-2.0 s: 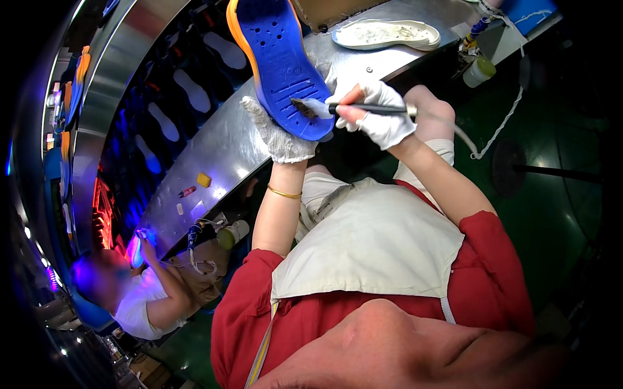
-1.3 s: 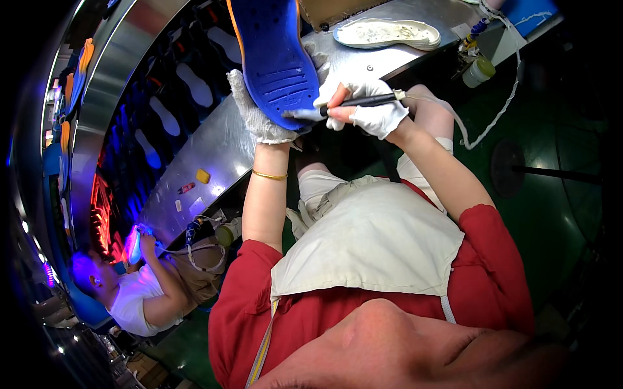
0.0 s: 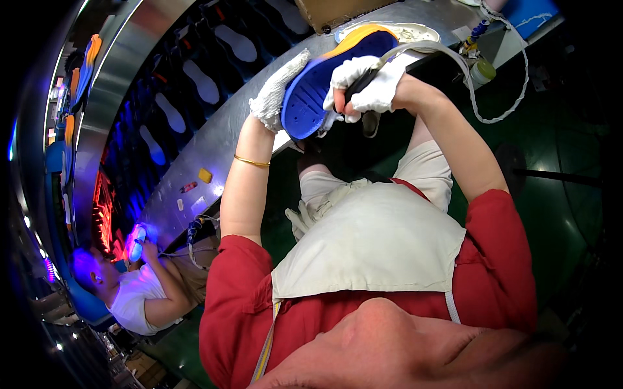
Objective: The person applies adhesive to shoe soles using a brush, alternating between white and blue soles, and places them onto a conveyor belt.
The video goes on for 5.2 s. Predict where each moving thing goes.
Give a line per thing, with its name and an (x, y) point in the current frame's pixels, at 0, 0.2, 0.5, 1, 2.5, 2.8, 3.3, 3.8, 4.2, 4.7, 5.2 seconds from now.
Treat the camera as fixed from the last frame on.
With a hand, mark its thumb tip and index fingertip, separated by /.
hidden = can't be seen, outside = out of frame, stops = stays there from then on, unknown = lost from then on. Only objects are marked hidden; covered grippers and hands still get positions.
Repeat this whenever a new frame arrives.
black-handled glue brush with hose: (352, 89) (360, 85) (363, 56) (367, 91) (380, 33) (363, 51) (326, 112) (347, 75) (336, 88) (322, 127) (330, 136)
blue and orange shoe sole: (326, 78) (328, 78) (326, 75) (309, 78) (313, 112) (297, 104) (272, 96) (170, 101) (98, 25) (106, 28) (106, 28)
blue and orange shoe sole: (68, 146) (68, 146) (68, 146) (68, 146) (68, 146) (68, 146) (68, 146) (68, 146) (68, 146) (88, 69) (191, 172)
left hand: (302, 56)/(322, 64) (303, 55)/(323, 64) (290, 65)/(334, 66) (270, 83)/(308, 67) (279, 117)/(333, 107) (262, 111)/(313, 94) (247, 97)/(270, 81) (154, 123)/(192, 70) (105, 39)/(93, 34) (85, 95)/(77, 96) (90, 165)/(112, 127)
right hand: (350, 117)/(340, 111) (361, 108)/(350, 103) (357, 60)/(358, 57) (361, 102)/(358, 97) (400, 45)/(392, 33) (392, 56)/(391, 47) (338, 109)/(334, 100) (360, 73)/(364, 66) (336, 98)/(337, 91) (316, 135)/(314, 131) (328, 141)/(325, 138)

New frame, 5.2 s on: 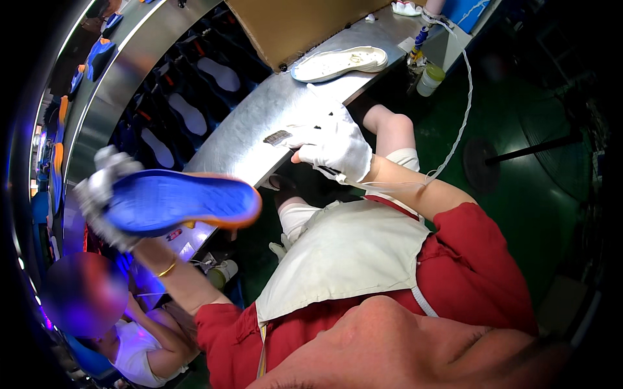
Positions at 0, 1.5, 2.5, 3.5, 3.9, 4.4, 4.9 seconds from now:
black-handled glue brush with hose: (307, 151) (293, 188) (291, 165) (296, 144) (300, 138) (301, 108) (311, 108)
blue and orange shoe sole: (181, 201) (263, 177) (204, 146) (255, 124) (257, 126) (197, 108) (283, 151)
left hand: (85, 189)/(106, 152) (214, 166)/(258, 135) (205, 152)/(226, 117) (237, 98)/(268, 101) (252, 99)/(270, 105) (165, 129)/(206, 98) (250, 145)/(283, 122)
right hand: (305, 157)/(303, 153) (291, 188)/(288, 182) (282, 171)/(282, 166) (295, 159)/(292, 153) (300, 154)/(294, 152) (298, 122)/(298, 112) (294, 112)/(299, 108)

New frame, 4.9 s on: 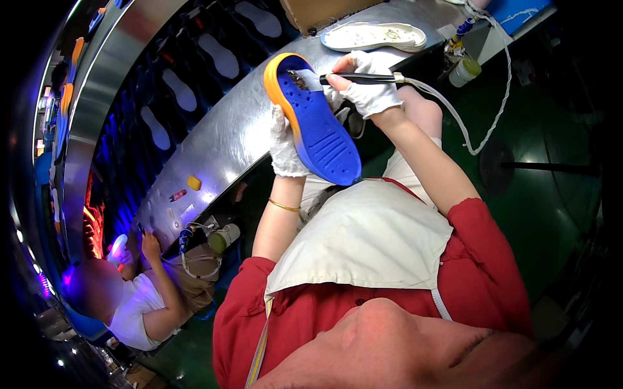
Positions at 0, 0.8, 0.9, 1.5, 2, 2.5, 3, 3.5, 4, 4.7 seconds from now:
black-handled glue brush with hose: (346, 78) (338, 136) (341, 120) (336, 113) (320, 141) (322, 117) (317, 125) (314, 120) (329, 102) (328, 110)
blue and orange shoe sole: (311, 122) (281, 105) (282, 104) (278, 85) (248, 74) (254, 73) (255, 70) (284, 72) (298, 84) (295, 86)
left hand: (272, 109)/(311, 88) (237, 98)/(271, 74) (236, 95)/(267, 74) (237, 116)/(272, 80) (210, 118)/(244, 68) (206, 105)/(245, 64) (203, 91)/(247, 56) (234, 66)/(265, 60) (264, 67)/(284, 73) (255, 70)/(278, 76)
right hand: (327, 80)/(333, 76) (326, 145)/(324, 134) (329, 130)/(328, 120) (325, 123)/(327, 114) (306, 149)/(307, 145) (311, 127)/(309, 121) (312, 135)/(311, 129) (309, 139)/(303, 131) (327, 124)/(321, 116) (326, 131)/(319, 124)

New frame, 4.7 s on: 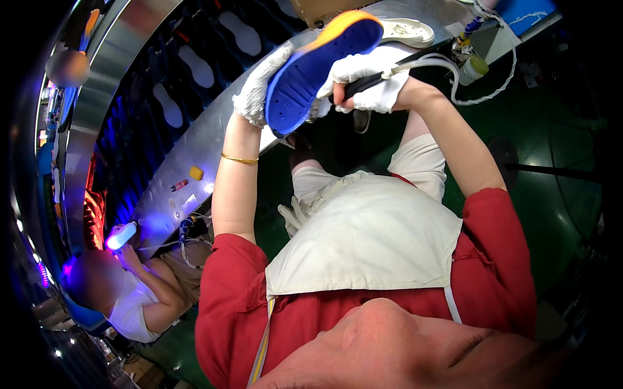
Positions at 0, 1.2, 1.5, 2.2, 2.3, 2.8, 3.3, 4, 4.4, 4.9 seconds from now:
black-handled glue brush with hose: (353, 88) (355, 53) (358, 77) (354, 46) (344, 49) (340, 72) (345, 81) (332, 87) (326, 112) (343, 152)
blue and orange shoe sole: (313, 70) (293, 77) (285, 77) (117, 14) (98, 14) (118, 10) hidden hidden hidden hidden
blue and orange shoe sole: (69, 95) (69, 95) (69, 95) (69, 95) (69, 95) (76, 76) (82, 147) (317, 139) (311, 134) (306, 155)
left hand: (284, 48)/(304, 56) (255, 91)/(294, 72) (252, 100)/(279, 80) (70, 58)/(100, 2) (68, 51)/(94, 4) (75, 101)/(70, 108) (27, 243)/(26, 190) (249, 123)/(302, 93) (248, 116)/(288, 94) (250, 134)/(306, 111)
right hand: (350, 107)/(344, 100) (342, 67)/(340, 60) (353, 85)/(346, 82) (347, 58)/(349, 48) (336, 62)/(337, 51) (330, 84)/(331, 74) (332, 89)/(338, 79) (314, 92)/(323, 80) (309, 117)/(311, 102) (333, 158)/(336, 151)

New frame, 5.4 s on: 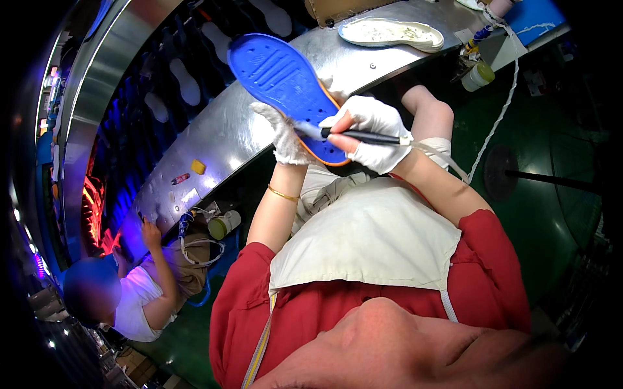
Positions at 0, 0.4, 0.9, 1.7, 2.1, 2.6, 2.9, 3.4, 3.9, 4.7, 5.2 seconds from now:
black-handled glue brush with hose: (346, 134) (335, 131) (350, 105) (343, 94) (354, 83) (360, 77) (354, 78) (361, 90) (352, 114) (342, 119) (347, 94)
blue and orange shoe sole: (290, 95) (248, 83) (254, 67) (304, 76) (297, 74) (287, 98) (330, 106) (313, 91) (291, 80) (272, 46) (281, 51)
left hand: (255, 108)/(310, 79) (225, 109)/(269, 52) (209, 106)/(280, 43) (296, 40)/(315, 49) (286, 42)/(305, 55) (253, 85)/(288, 72) (288, 88)/(326, 77) (263, 79)/(299, 57) (241, 68)/(283, 48) (230, 81)/(272, 44) (232, 67)/(272, 39)
right hand: (335, 138)/(342, 131) (328, 142)/(330, 135) (342, 115)/(346, 105) (338, 110)/(334, 104) (350, 102)/(347, 95) (346, 83)/(348, 76) (337, 79)/(341, 74) (343, 101)/(343, 94) (338, 124)/(335, 115) (328, 128)/(329, 122) (336, 105)/(334, 99)

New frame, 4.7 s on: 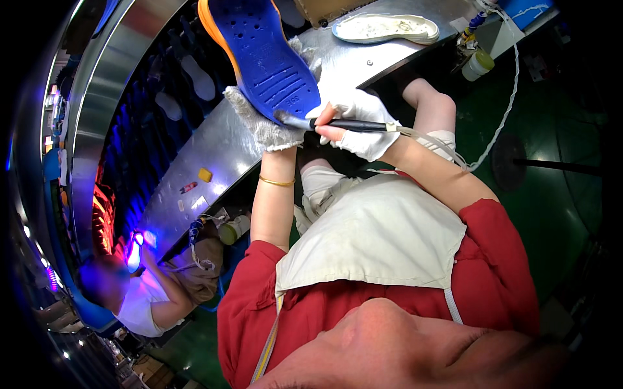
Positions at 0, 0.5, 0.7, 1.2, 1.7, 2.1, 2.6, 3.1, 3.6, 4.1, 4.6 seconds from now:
black-handled glue brush with hose: (336, 124) (340, 98) (338, 117) (339, 114) (340, 107) (351, 100) (363, 77) (369, 25) (348, 116) (336, 86) (366, 43)
blue and orange shoe sole: (263, 56) (272, 60) (267, 55) (267, 53) (292, 58) (321, 67) (326, 74) (323, 72) (308, 78) (311, 76) (305, 82)
left hand: (225, 94)/(264, 53) (226, 80)/(263, 48) (224, 74)/(264, 44) (220, 71)/(264, 38) (238, 55)/(277, 43) (281, 47)/(306, 52) (300, 46)/(319, 55) (281, 69)/(335, 60) (266, 87)/(303, 66) (283, 89)/(310, 68) (267, 99)/(308, 78)
right hand: (324, 133)/(323, 127) (329, 110)/(327, 104) (330, 132)/(328, 127) (329, 123)/(329, 118) (334, 118)/(333, 110) (350, 122)/(343, 114) (357, 97)/(352, 89) (357, 29)/(358, 26) (341, 117)/(340, 106) (323, 80)/(325, 75) (353, 54)/(353, 43)

